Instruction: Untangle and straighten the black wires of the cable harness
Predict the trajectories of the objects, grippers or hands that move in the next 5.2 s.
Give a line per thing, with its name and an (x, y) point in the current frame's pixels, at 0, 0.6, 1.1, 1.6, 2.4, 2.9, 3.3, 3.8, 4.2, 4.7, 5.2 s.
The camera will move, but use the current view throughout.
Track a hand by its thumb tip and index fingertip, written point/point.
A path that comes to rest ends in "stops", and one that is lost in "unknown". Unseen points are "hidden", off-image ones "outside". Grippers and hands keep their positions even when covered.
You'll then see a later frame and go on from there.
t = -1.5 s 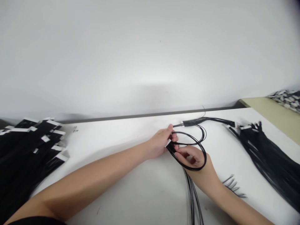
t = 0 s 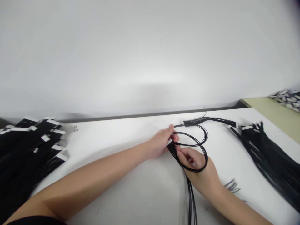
black wire harness with white connectors: (187, 153) (187, 152) (187, 152) (188, 153) (186, 155) (186, 161) (186, 162) (189, 166) (192, 173) (190, 159) (199, 151)
left hand: (176, 123)/(176, 139) (177, 123)/(176, 139) (176, 123)/(175, 139) (176, 122)/(175, 138) (173, 123)/(175, 138) (180, 127)/(181, 142) (182, 129)/(182, 145) (184, 130)/(181, 148) (187, 136)/(183, 154) (179, 125)/(177, 142) (188, 125)/(186, 141)
right hand: (179, 154)/(179, 159) (179, 152)/(180, 157) (181, 153)/(181, 155) (205, 145)/(200, 145) (234, 128)/(230, 121) (198, 148)/(197, 151) (198, 150)/(196, 153) (201, 149)/(198, 149) (196, 149)/(192, 149) (194, 141)/(194, 141) (212, 129)/(212, 127)

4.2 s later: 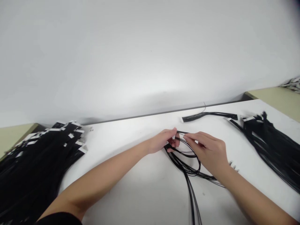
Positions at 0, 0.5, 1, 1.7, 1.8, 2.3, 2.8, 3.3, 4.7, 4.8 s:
black wire harness with white connectors: (185, 159) (185, 149) (193, 141) (190, 134) (189, 134) (185, 132) (187, 133) (189, 138) (189, 149) (189, 149)
left hand: (179, 127)/(178, 144) (173, 119)/(173, 134) (180, 118)/(181, 132) (172, 116)/(179, 131) (173, 116)/(179, 131) (171, 116)/(177, 129) (169, 117)/(176, 129) (171, 117)/(180, 130) (180, 122)/(185, 142) (180, 122)/(185, 142)
right hand: (188, 139)/(185, 139) (188, 133)/(191, 134) (202, 120)/(206, 120) (182, 145)/(181, 148) (183, 145)/(182, 149) (182, 139)/(181, 140) (205, 132)/(202, 135) (227, 111)/(223, 112) (200, 132)/(199, 134) (200, 133)/(199, 135)

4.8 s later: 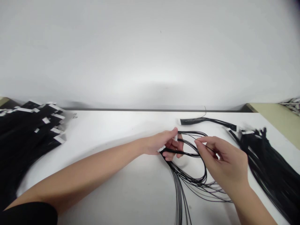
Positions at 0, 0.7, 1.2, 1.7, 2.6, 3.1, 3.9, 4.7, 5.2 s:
black wire harness with white connectors: (185, 159) (184, 162) (184, 157) (183, 144) (186, 147) (188, 153) (187, 158) (187, 159) (187, 161)
left hand: (180, 125)/(181, 150) (184, 131)/(180, 153) (179, 126)/(181, 147) (172, 117)/(176, 134) (175, 120)/(178, 137) (177, 123)/(179, 143) (179, 125)/(180, 149) (182, 129)/(181, 151) (184, 132)/(182, 155)
right hand: (200, 143)/(199, 145) (194, 144)/(191, 145) (196, 139)/(201, 132) (181, 147)/(184, 149) (186, 145)/(191, 149) (241, 127)/(237, 126) (197, 146)/(196, 152) (196, 148)/(195, 152) (193, 144)/(193, 149)

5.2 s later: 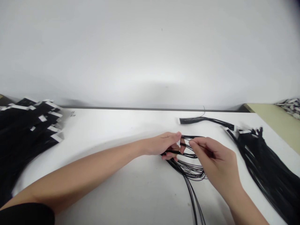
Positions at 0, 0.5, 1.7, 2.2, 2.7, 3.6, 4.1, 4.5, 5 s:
black wire harness with white connectors: (186, 159) (186, 153) (188, 144) (187, 142) (187, 140) (187, 143) (191, 150) (190, 150) (190, 156)
left hand: (184, 131)/(181, 153) (181, 127)/(181, 149) (174, 118)/(176, 138) (173, 117)/(176, 136) (172, 117)/(176, 134) (172, 118)/(177, 135) (178, 123)/(179, 141) (178, 124)/(179, 139) (180, 127)/(182, 146)
right hand: (193, 143)/(192, 147) (200, 139)/(199, 137) (176, 152)/(172, 151) (177, 150)/(173, 149) (177, 148)/(175, 147) (227, 139)/(224, 142) (228, 135)/(225, 133) (243, 126)/(227, 125) (204, 143)/(204, 142)

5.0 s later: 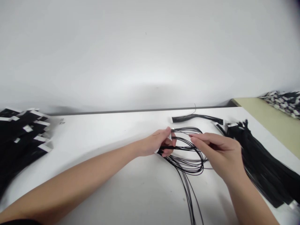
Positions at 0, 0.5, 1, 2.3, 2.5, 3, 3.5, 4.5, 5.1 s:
black wire harness with white connectors: (182, 153) (182, 154) (181, 154) (179, 157) (180, 149) (178, 141) (178, 142) stops
left hand: (171, 126)/(174, 145) (172, 126)/(174, 146) (172, 126)/(173, 147) (175, 129)/(173, 151) (170, 123)/(173, 144) (167, 119)/(170, 138) stops
right hand: (194, 140)/(193, 139) (192, 140)/(189, 141) (191, 140)/(189, 140) (184, 141)/(182, 143) (194, 134)/(199, 127) (181, 141)/(188, 143) (171, 150)/(170, 151) (170, 154)/(169, 153) (206, 133)/(201, 128)

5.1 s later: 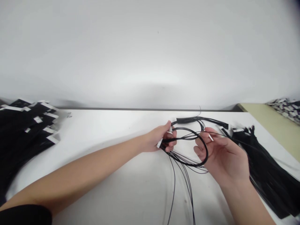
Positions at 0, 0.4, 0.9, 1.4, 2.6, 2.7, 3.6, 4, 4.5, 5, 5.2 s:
black wire harness with white connectors: (183, 144) (186, 149) (185, 152) (185, 152) (185, 156) (184, 156) (184, 156) (184, 145) (184, 141) (186, 145) (186, 144)
left hand: (172, 119)/(174, 136) (176, 123)/(177, 143) (177, 125)/(183, 145) (177, 126)/(183, 147) (180, 131)/(180, 153) (179, 131)/(180, 153) (180, 131)/(179, 153) (173, 121)/(176, 139) (172, 117)/(175, 136) (174, 121)/(178, 141) (174, 120)/(177, 140)
right hand: (212, 135)/(207, 130) (240, 128)/(234, 127) (196, 142)/(200, 149) (195, 142)/(197, 148) (191, 141)/(190, 145) (191, 140)/(189, 145) (189, 143)/(186, 145) (199, 133)/(204, 131) (191, 140)/(189, 142) (178, 148)/(174, 149) (178, 149)/(174, 148)

